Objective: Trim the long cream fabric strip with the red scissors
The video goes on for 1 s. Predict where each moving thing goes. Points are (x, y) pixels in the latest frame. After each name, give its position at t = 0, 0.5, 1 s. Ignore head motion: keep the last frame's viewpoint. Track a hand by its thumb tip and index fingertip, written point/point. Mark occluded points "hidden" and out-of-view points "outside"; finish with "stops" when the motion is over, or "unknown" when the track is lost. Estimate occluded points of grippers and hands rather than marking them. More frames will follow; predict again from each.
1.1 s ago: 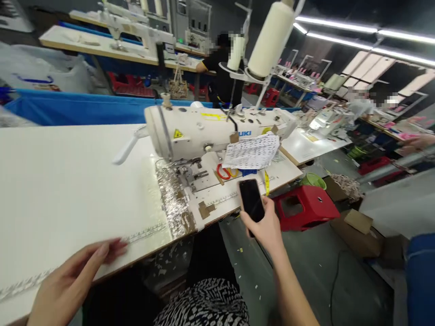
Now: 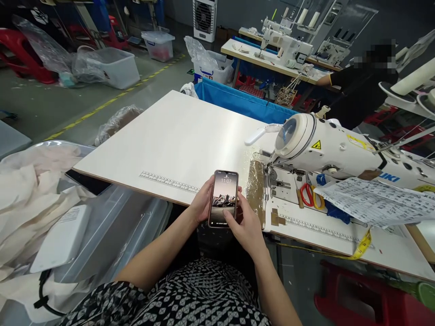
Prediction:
right hand: (226, 211)/(235, 191) (224, 201)/(233, 202) (231, 200)/(231, 203)

